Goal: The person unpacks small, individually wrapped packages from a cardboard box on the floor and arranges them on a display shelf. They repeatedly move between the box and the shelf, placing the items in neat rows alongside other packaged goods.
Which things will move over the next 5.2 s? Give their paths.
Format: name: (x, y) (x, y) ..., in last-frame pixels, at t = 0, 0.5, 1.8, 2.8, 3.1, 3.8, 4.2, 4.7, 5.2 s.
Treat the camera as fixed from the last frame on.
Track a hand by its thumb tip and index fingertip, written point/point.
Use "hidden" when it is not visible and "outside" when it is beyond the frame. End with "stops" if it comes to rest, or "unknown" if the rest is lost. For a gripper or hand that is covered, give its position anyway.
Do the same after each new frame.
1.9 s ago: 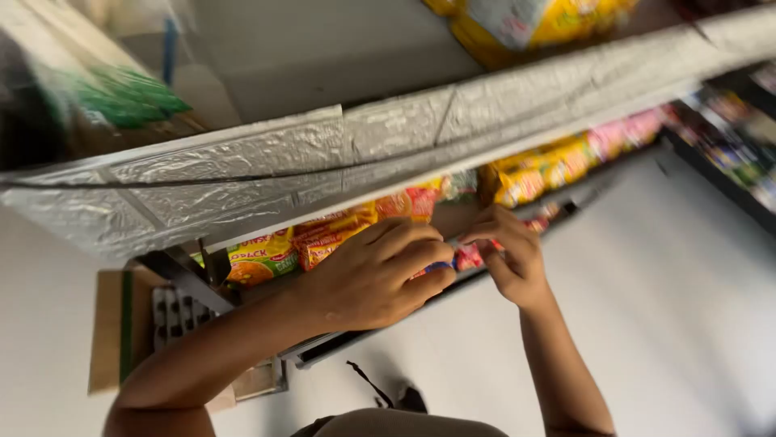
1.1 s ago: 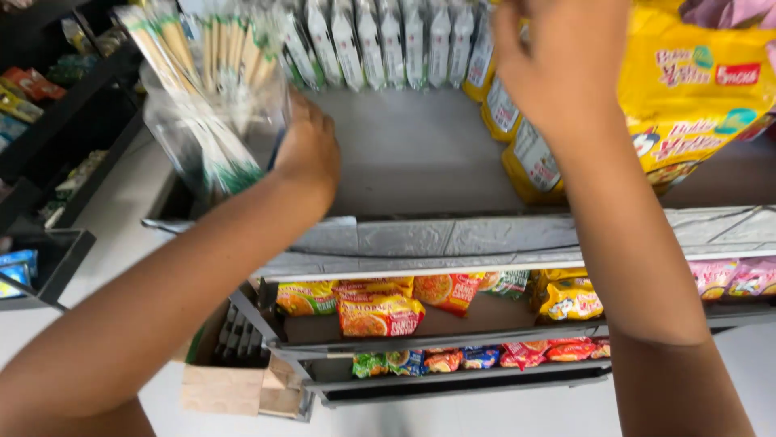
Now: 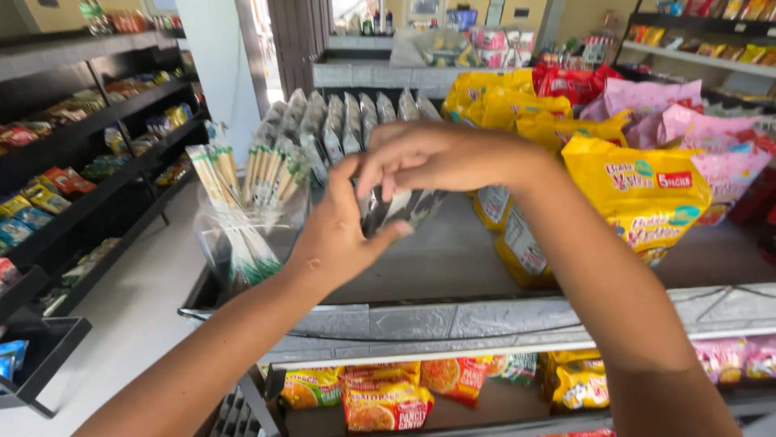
clear-wrapped seaweed pack: (400, 204) (456, 268) (432, 254) (448, 274) (443, 275) (439, 275) (442, 275) (442, 276) (452, 274)
clear-wrapped seaweed pack: (415, 119) (415, 119) (379, 175) (425, 233) stops
clear-wrapped seaweed pack: (389, 114) (389, 114) (389, 114) (416, 153) (414, 171) (387, 122) (384, 158) (437, 214) (431, 210)
clear-wrapped seaweed pack: (370, 121) (370, 121) (370, 121) (370, 121) (370, 121) (370, 121) (370, 121) (370, 121) (384, 141)
left hand: (408, 239)/(363, 160) (393, 231)/(385, 192) (384, 213)/(355, 157) (416, 289)/(371, 224) (407, 285)/(364, 222) (385, 238)/(393, 196) (390, 244)/(390, 199) (407, 276)/(369, 206) (405, 283)/(364, 219)
right hand: (394, 192)/(374, 193) (419, 275)/(397, 229) (384, 186)/(364, 168) (420, 172)/(406, 175) (421, 147)/(429, 144) (413, 164)/(377, 162) (413, 162)/(384, 110) (408, 212)/(385, 195) (409, 148)/(393, 148)

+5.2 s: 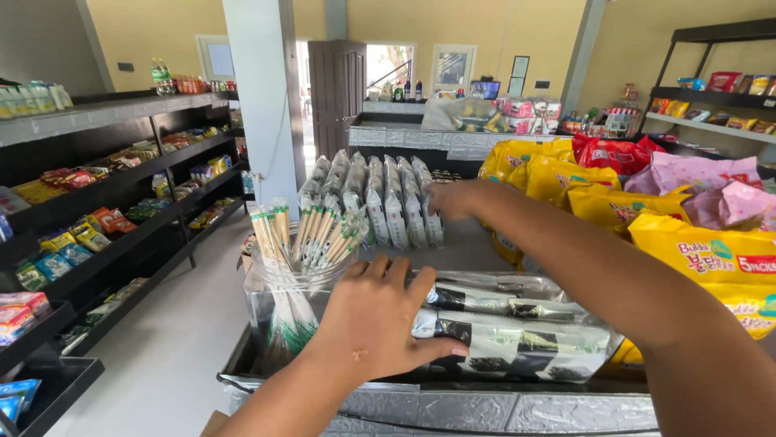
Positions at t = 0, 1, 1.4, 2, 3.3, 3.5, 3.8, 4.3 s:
clear-wrapped seaweed pack: (509, 346) (493, 339) (475, 336) (475, 336) (475, 336) hidden hidden hidden
clear-wrapped seaweed pack: (429, 204) (422, 259) (467, 257) (478, 257) hidden hidden hidden hidden
left hand: (460, 354)/(416, 283) (451, 344)/(411, 273) (432, 289)/(410, 276) (441, 264)/(427, 245) outside outside outside outside/(110, 434)
right hand: (449, 210)/(433, 209) (449, 266)/(438, 250) (446, 246)/(442, 248) (445, 240)/(437, 239) outside outside outside (143, 416)/(137, 416)

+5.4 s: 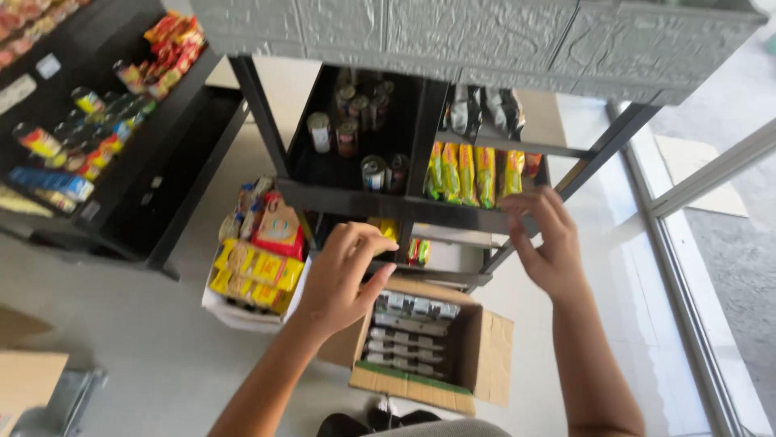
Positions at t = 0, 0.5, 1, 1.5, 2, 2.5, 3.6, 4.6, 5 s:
left hand: (389, 264)/(388, 246) (306, 9)/outside outside outside outside outside outside outside outside
right hand: (515, 221)/(510, 200) outside outside outside outside outside outside outside outside

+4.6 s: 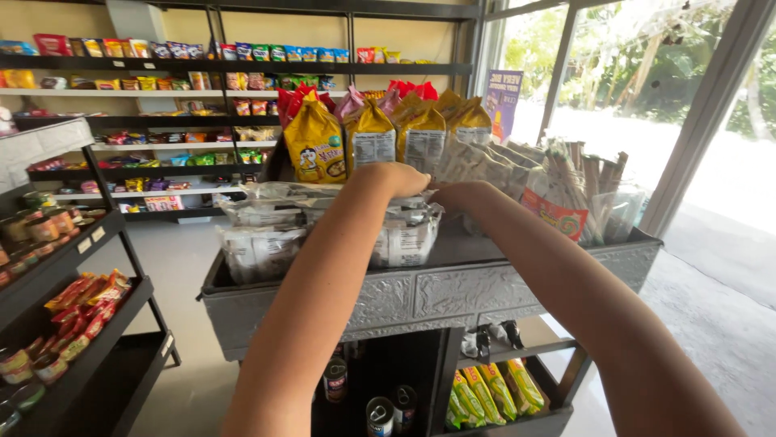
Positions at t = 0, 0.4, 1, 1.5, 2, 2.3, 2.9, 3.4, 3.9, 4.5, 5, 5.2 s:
clear-wrapped seaweed pack: (327, 191) (330, 190) (451, 179) (486, 167) hidden hidden hidden hidden hidden hidden hidden hidden
clear-wrapped seaweed pack: (297, 198) (297, 198) (326, 188) (375, 171) (438, 170) hidden hidden hidden hidden hidden hidden hidden
clear-wrapped seaweed pack: (291, 206) (291, 206) (291, 206) (291, 206) (291, 206) (340, 179) (394, 159) (437, 195) (430, 184) (439, 202) hidden hidden
clear-wrapped seaweed pack: (291, 217) (291, 217) (291, 217) (291, 217) (291, 217) (291, 217) (291, 217) (291, 217) (357, 220) (368, 186) (400, 194) (403, 189)
left hand: (429, 175)/(413, 179) (418, 182)/(408, 179) (421, 193)/(384, 166) (434, 175)/(432, 159) (433, 203)/(409, 187) (409, 185)/(411, 174) (434, 175)/(442, 173) (425, 177)/(429, 177) (398, 230)/(384, 204) (386, 168)/(388, 147) (404, 175)/(398, 138) (403, 262)/(387, 226)
right hand: (433, 215)/(416, 203) (430, 203)/(413, 181) (467, 162)/(462, 145) (428, 193)/(428, 147) (450, 177)/(456, 150) (433, 189)/(425, 156) (454, 179)/(452, 158) (442, 188)/(433, 156) (437, 188)/(424, 176) (431, 197)/(417, 158) (417, 199)/(413, 178) (420, 203)/(413, 187)

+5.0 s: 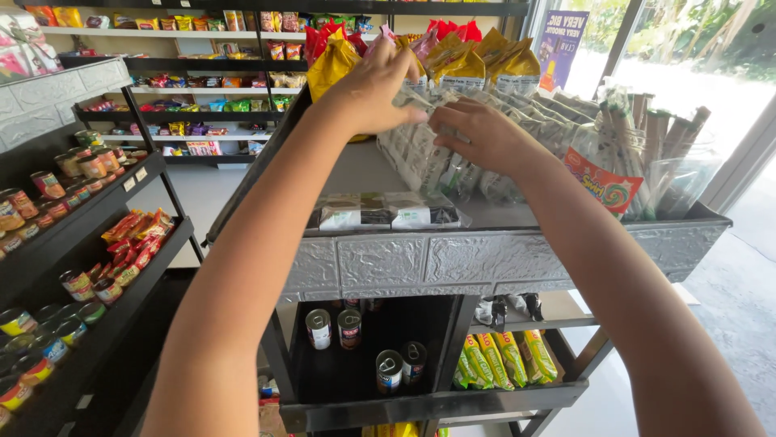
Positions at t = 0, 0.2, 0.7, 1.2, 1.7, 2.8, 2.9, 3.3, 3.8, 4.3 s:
clear-wrapped seaweed pack: (412, 146) (414, 140) (409, 141) (421, 132) (447, 160) (418, 146) (423, 148) (423, 146) (423, 146) hidden
clear-wrapped seaweed pack: (358, 216) (358, 216) (340, 214) (340, 187) (375, 141) (392, 143) (396, 142) (394, 142) (386, 145) hidden
left hand: (421, 125)/(417, 82) (411, 219)/(400, 180) (384, 216)/(369, 193) (387, 168)/(403, 161) (436, 123)/(437, 110) (403, 168)/(410, 102) (408, 160)/(409, 99) (419, 169)/(393, 84) (408, 163)/(388, 124) outside
right hand: (433, 153)/(431, 129) (436, 157)/(429, 139) (437, 146)/(429, 140) (450, 138)/(429, 120) (452, 136)/(442, 86) (440, 146)/(441, 103) (439, 145)/(438, 99) (439, 144)/(434, 93) (457, 147)/(452, 93) outside

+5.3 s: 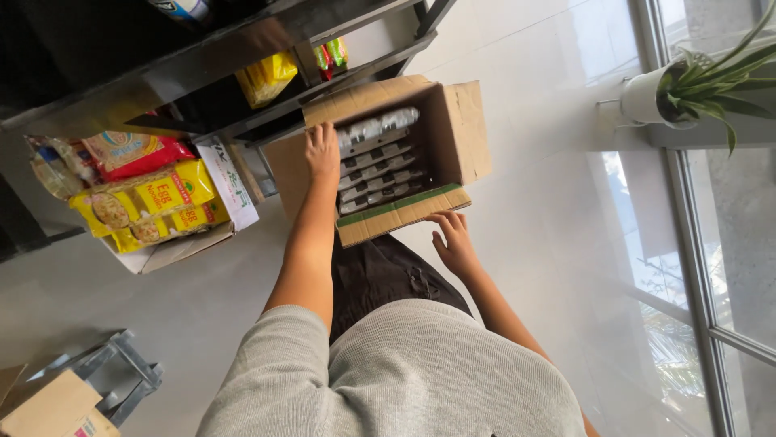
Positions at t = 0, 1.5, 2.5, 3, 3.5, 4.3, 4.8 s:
clear-wrapped seaweed pack with green label: (376, 158) (376, 158) (376, 158) (376, 158) (376, 158) (382, 141) (328, 187)

